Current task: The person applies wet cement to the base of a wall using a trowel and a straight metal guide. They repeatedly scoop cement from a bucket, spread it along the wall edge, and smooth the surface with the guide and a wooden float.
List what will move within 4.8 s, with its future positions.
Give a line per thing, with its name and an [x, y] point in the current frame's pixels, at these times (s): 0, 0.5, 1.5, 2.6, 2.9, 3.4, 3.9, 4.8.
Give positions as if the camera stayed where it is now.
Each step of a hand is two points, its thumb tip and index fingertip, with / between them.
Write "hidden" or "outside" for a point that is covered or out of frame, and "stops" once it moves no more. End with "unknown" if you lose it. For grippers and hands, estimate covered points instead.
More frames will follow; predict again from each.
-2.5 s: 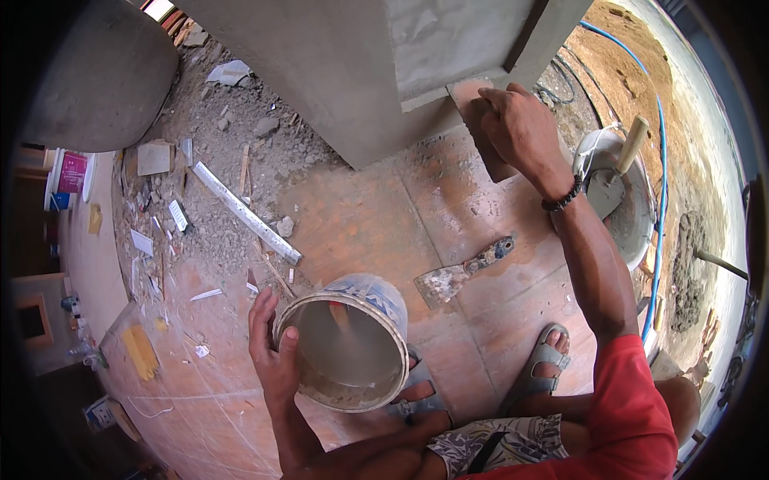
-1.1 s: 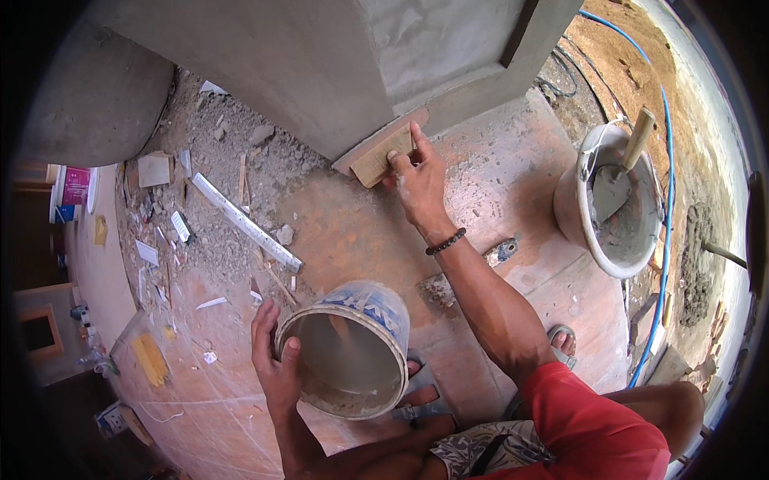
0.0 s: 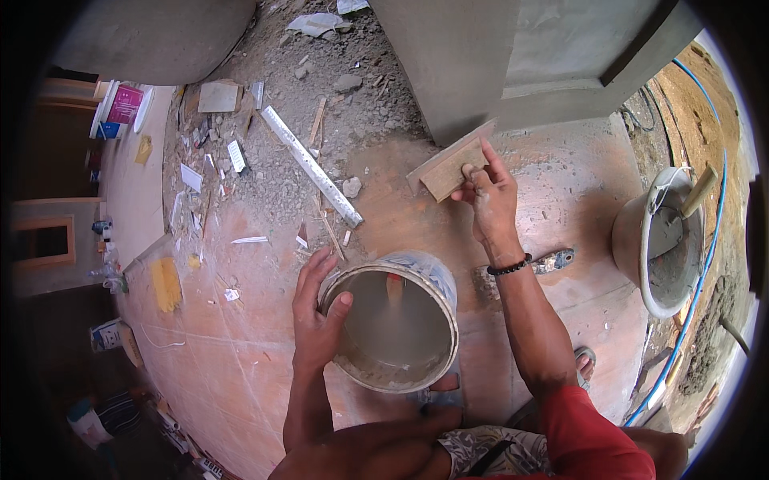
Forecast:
wooden plastering float: [452, 164] [487, 156] [528, 221] [518, 227] [531, 223] [736, 175] [640, 339] [574, 329]
straight metal guide bar: [310, 167] [310, 167] [311, 156] [246, 194] [225, 216] [193, 250] [568, 191] [566, 164]
left hand: [353, 296]/[334, 258] [351, 293]/[334, 256] [321, 170]/[309, 163] [237, 208]/[268, 197] [218, 225]/[247, 205] [206, 332]/[241, 297] [503, 227]/[491, 220] [524, 182]/[530, 169]
right hand: [466, 169]/[479, 143] [505, 161]/[517, 135] [545, 224]/[553, 187] [536, 232]/[542, 188] [554, 233]/[562, 181] unknown

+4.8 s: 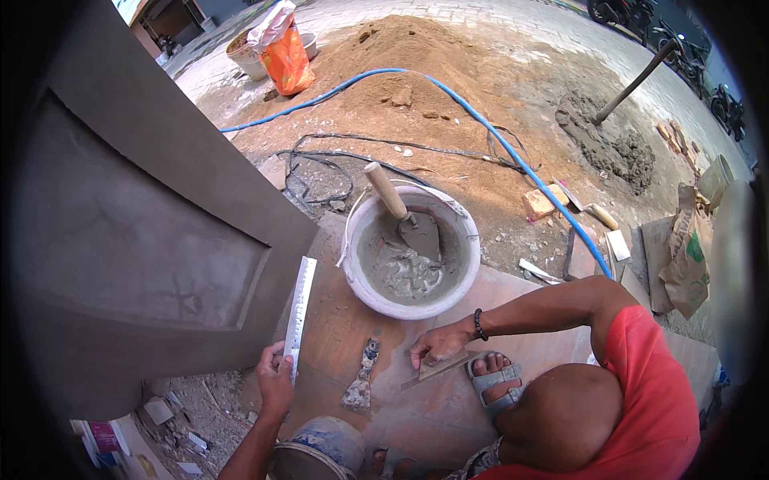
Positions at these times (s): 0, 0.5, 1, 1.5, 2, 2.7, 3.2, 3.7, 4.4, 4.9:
wooden plastering float: [439, 366] [441, 379] [423, 386] [426, 385] [421, 373] stops
straight metal guide bar: [297, 322] [298, 343] [287, 318] [288, 312] [289, 335] [298, 310] [288, 319] [271, 305] [267, 298] [266, 298]
left hand: [289, 358]/[287, 346] [304, 365]/[293, 352] [287, 359]/[281, 351] [294, 356]/[274, 346] [290, 361]/[274, 347] [289, 355]/[273, 343] [285, 335]/[302, 334] [259, 325]/[274, 325] [259, 319]/[271, 318] [258, 318]/[270, 318]
right hand: [430, 367]/[420, 370] [424, 383]/[413, 387] [410, 391]/[398, 387] [411, 379]/[406, 373] [308, 349]/[316, 337] [292, 304]/[299, 310] [287, 297]/[298, 294] [271, 284]/[282, 284] [267, 277]/[284, 268] [269, 274]/[281, 270]

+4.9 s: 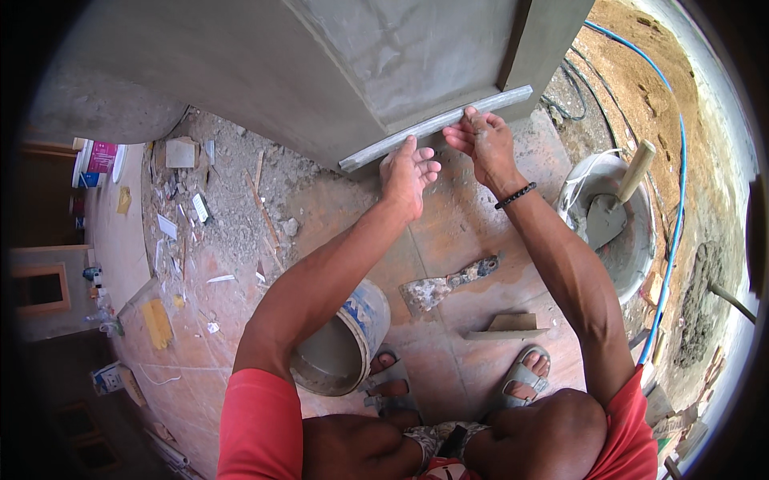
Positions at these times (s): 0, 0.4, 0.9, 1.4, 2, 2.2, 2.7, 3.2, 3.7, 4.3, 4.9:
left hand: [411, 136]/[417, 145] [411, 135]/[417, 144] [412, 134]/[417, 144] [409, 135]/[414, 145] [409, 135]/[416, 145] [408, 136]/[411, 146] [404, 134]/[409, 146] [412, 139]/[417, 150] [424, 130]/[437, 136] [427, 126]/[438, 131] [425, 126]/[433, 128]
right hand: [468, 108]/[473, 115] [469, 107]/[474, 114] [470, 107]/[475, 114] [468, 106]/[469, 116] [469, 106]/[471, 117] [466, 105]/[471, 116] [466, 106]/[470, 116] [465, 105]/[468, 116] [464, 105]/[468, 116] [514, 181]/[511, 175] [477, 287]/[473, 279]

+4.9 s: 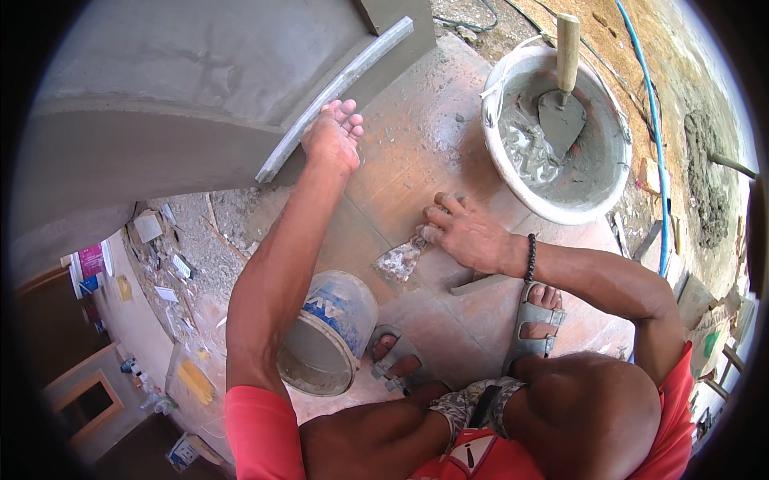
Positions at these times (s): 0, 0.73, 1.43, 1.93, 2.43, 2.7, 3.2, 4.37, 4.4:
cement-crusted putty knife: [416, 245] [569, 175] [547, 135] [545, 143] [543, 149] [534, 148] [569, 143] [414, 67] [414, 67]
left hand: [326, 106]/[338, 104] [320, 111]/[329, 110] [320, 108]/[331, 108] [321, 108]/[331, 107] [322, 108]/[332, 108] [322, 109]/[332, 107] [328, 107]/[340, 102] [341, 98]/[351, 95] [341, 98]/[351, 95]
right hand: [443, 241]/[435, 235] [614, 216]/[604, 177] [577, 147]/[567, 136] [570, 161]/[563, 145] [566, 166]/[563, 149] [562, 167]/[558, 149] [595, 176]/[590, 155] [425, 106]/[422, 79] [425, 106]/[423, 79]

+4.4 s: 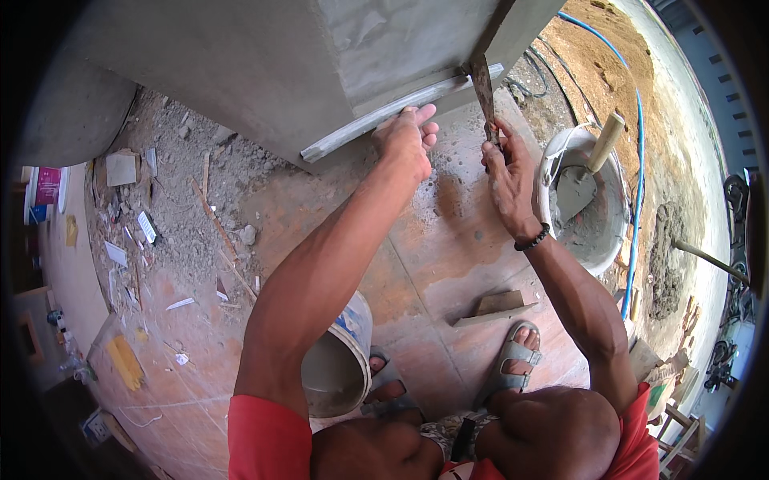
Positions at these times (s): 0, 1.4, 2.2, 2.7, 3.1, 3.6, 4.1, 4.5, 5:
cement-crusted putty knife: [487, 108] [478, 113] [476, 102] [468, 105] [455, 113] [480, 101] [477, 100] [467, 102] [437, 114]
right hand: [490, 146]/[493, 122] [500, 150]/[483, 124] [497, 143]/[486, 116] [494, 143]/[478, 118] [481, 156]/[464, 129] [502, 147]/[489, 116] [499, 143]/[487, 112] [491, 142]/[478, 115] [463, 159]/[450, 131]

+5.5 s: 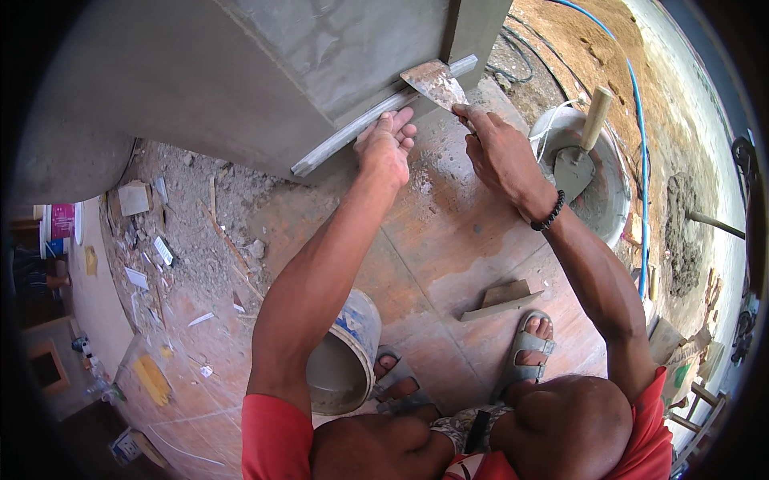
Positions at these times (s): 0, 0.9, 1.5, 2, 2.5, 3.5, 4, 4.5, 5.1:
cement-crusted putty knife: [448, 97] [479, 113] [476, 105] [453, 111] [425, 115] [446, 142] [457, 115] [454, 124] [440, 114]
right hand: [475, 138]/[462, 112] [485, 151]/[479, 122] [482, 131]/[479, 108] [465, 149]/[459, 123] [445, 157]/[440, 127] [458, 179]/[459, 154] [464, 136]/[457, 134] [458, 138]/[452, 141] [449, 144]/[443, 128]

